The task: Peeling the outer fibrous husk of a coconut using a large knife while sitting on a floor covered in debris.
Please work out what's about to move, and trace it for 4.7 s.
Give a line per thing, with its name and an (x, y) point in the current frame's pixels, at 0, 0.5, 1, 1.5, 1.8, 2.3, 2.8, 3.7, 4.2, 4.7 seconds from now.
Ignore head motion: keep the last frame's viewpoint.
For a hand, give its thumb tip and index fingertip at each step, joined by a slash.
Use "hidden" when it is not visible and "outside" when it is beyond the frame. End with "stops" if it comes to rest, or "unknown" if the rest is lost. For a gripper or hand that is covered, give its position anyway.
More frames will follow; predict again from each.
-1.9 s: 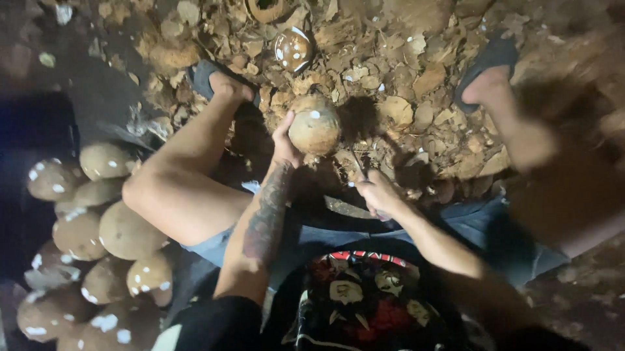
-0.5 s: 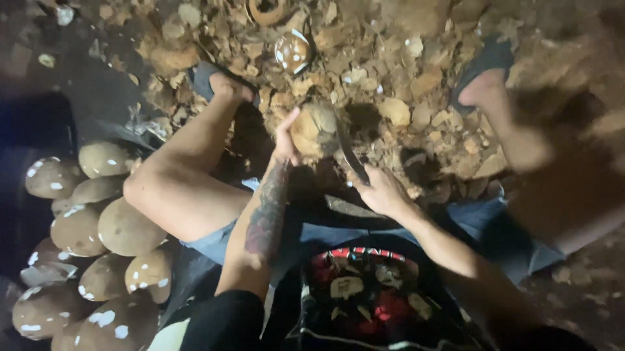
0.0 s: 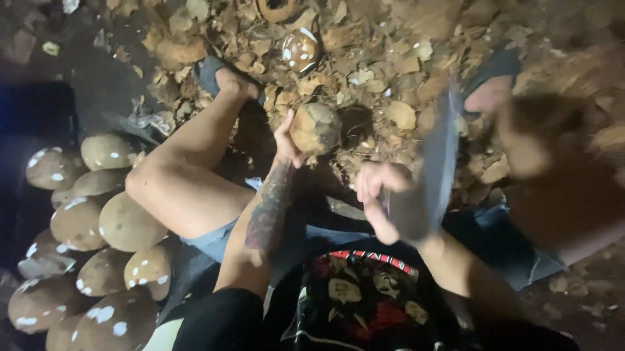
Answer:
smooth tan coconut: (315, 128) (313, 134) (315, 126) (316, 117) (313, 127) (317, 121) (326, 124) (314, 117) (315, 115) (322, 124)
large curved knife: (432, 180) (385, 202) (435, 229) (365, 157) (363, 166) (404, 176) (397, 127) (377, 157) (381, 132) (373, 164)
left hand: (288, 107)/(309, 105) (290, 109)/(311, 111) (293, 107)/(311, 108) (287, 104)/(308, 99) (287, 106)/(306, 102) (293, 100)/(312, 101) (299, 103)/(323, 104) (288, 103)/(309, 97) (284, 108)/(307, 99) (297, 104)/(319, 105)
right hand: (362, 190)/(372, 197) (360, 200)/(366, 199) (372, 196)/(373, 197) (353, 194)/(367, 221) (364, 180)/(367, 177) (368, 185)/(373, 179) (382, 168)/(382, 171) (357, 221)/(357, 214) (379, 157)/(378, 177) (365, 176)/(370, 197)

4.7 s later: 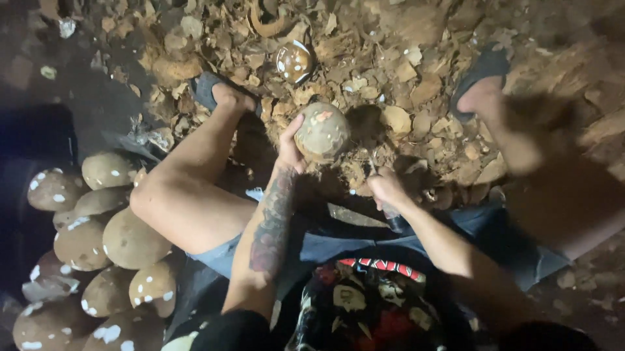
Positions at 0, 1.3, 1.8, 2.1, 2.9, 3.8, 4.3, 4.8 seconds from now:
large curved knife: (374, 171) (356, 167) (418, 131) (356, 160) (354, 153) (377, 176) (369, 170) (405, 147)
left hand: (296, 114)/(318, 113) (307, 117)/(316, 116) (284, 117)/(305, 115) (300, 121)/(315, 121) (297, 122)/(302, 110) (286, 112)/(309, 110) (299, 114)/(318, 117) (293, 113)/(311, 115)
right hand: (366, 182)/(373, 203) (358, 183)/(364, 192) (369, 192)/(377, 186) (351, 185)/(360, 197) (350, 180)/(355, 189) (362, 189)/(368, 200) (370, 197)/(372, 198) (371, 187)/(370, 188)

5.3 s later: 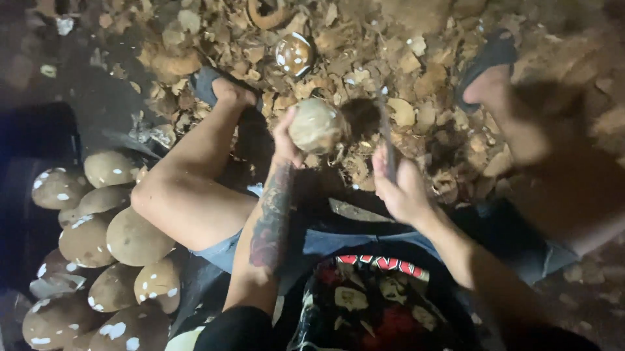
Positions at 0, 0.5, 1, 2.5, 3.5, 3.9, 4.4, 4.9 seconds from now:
smooth tan coconut: (315, 126) (323, 137) (313, 137) (330, 147) (323, 123) (321, 144) (326, 143) (326, 129)
large curved knife: (387, 141) (365, 155) (344, 161) (374, 155) (366, 132) (399, 93) (408, 98) (373, 112)
left hand: (286, 108)/(304, 105) (298, 117)/(315, 112) (302, 111)/(319, 117) (309, 124)/(324, 115) (295, 105)/(320, 103) (305, 121)/(323, 124) (315, 118)/(329, 123) (290, 113)/(304, 103)
right hand: (376, 179)/(374, 175) (361, 178)/(366, 197) (356, 194)/(357, 177) (368, 175)/(367, 176) (371, 161)/(373, 147) (379, 132)/(398, 116) (369, 130)/(375, 126) (316, 131)/(332, 105)

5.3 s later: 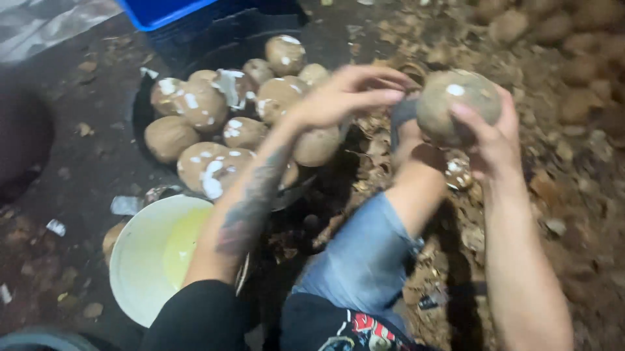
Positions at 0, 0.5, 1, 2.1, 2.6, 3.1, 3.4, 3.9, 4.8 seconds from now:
smooth tan coconut: (458, 108) (234, 36) (208, 55) stops
large curved knife: (459, 291) (459, 291) (459, 291) (459, 291) (459, 291) (459, 291) (459, 291) (431, 231) (430, 208)
hairy brown coconut: (543, 210) (543, 210) (543, 210) (543, 210) (513, 181) (575, 130) (483, 156) (494, 136) (476, 139)
left hand: (387, 101)/(398, 87) (176, 54)/(165, 49) (171, 47)/(166, 48) (417, 124)/(415, 126) (391, 166)/(390, 161) (441, 143)/(430, 147) (403, 143)/(397, 158) (399, 131)/(398, 145) (401, 143)/(398, 140)
right hand: (453, 113)/(471, 87) (228, 52)/(238, 9) (233, 44)/(226, 37) (460, 167)/(464, 171) (473, 187)/(461, 186) (471, 174)/(492, 145) (445, 180)/(455, 173) (403, 242)/(404, 248) (422, 227)/(425, 243)

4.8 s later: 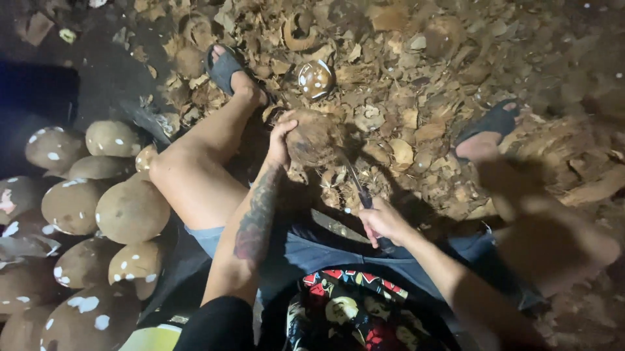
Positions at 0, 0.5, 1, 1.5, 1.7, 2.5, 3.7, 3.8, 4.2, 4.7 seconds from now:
large curved knife: (357, 183) (360, 180) (418, 207) (484, 231) (357, 178) (386, 149) hidden hidden hidden hidden
hairy brown coconut: (314, 138) (312, 136) (311, 136) (308, 134) (309, 139) (323, 149) (327, 166) (328, 159) (360, 170) (339, 174)
tuft of husk fiber: hidden hidden hidden hidden hidden hidden (366, 142) (382, 121) (415, 98) hidden
left hand: (293, 117)/(294, 106) (284, 113)/(293, 112) (282, 119)/(292, 116) (279, 112)/(285, 111) (277, 109)/(295, 109) (296, 119)/(321, 135) (309, 174)/(323, 140) (316, 157)/(318, 147) (355, 155)/(374, 113) (333, 129)/(352, 120)
right hand: (356, 216)/(366, 236) (365, 206)/(374, 216) (376, 198)/(377, 207) (410, 208)/(407, 216) (366, 204)/(372, 216) (386, 168)/(390, 171) (396, 104)/(375, 136) (417, 93)/(387, 125) (462, 57)/(425, 75) (599, 88)/(593, 60)

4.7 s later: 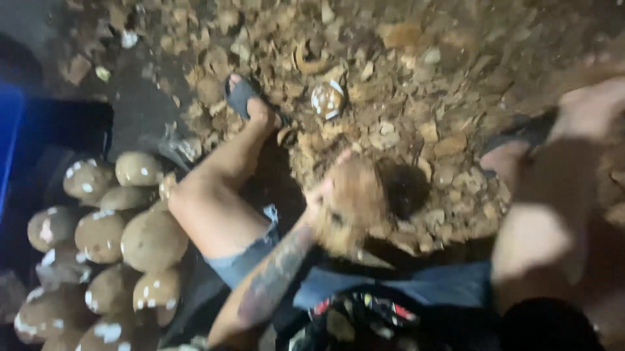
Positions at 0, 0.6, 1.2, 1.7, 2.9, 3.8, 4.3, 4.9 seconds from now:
hairy brown coconut: (352, 195) (358, 171) (363, 185) (348, 192) (353, 183) (356, 193) (357, 193) (354, 188)
tuft of husk fiber: hidden (389, 162) (431, 112) hidden hidden hidden hidden hidden
tuft of husk fiber: hidden hidden hidden (354, 173) (463, 159) hidden hidden hidden
left hand: (342, 151)/(363, 140) (341, 137)/(359, 154) (380, 176)/(389, 174) (334, 166)/(348, 166) (337, 160)/(356, 165) (347, 174)/(354, 166) (351, 180)/(352, 167) (332, 160)/(345, 167)
right hand: outside (359, 162)/(382, 153) (456, 100)/(451, 101) (348, 178)/(348, 158) (456, 149)/(467, 151) (432, 148)/(433, 148) (379, 170)/(383, 172) (353, 186)/(359, 178)

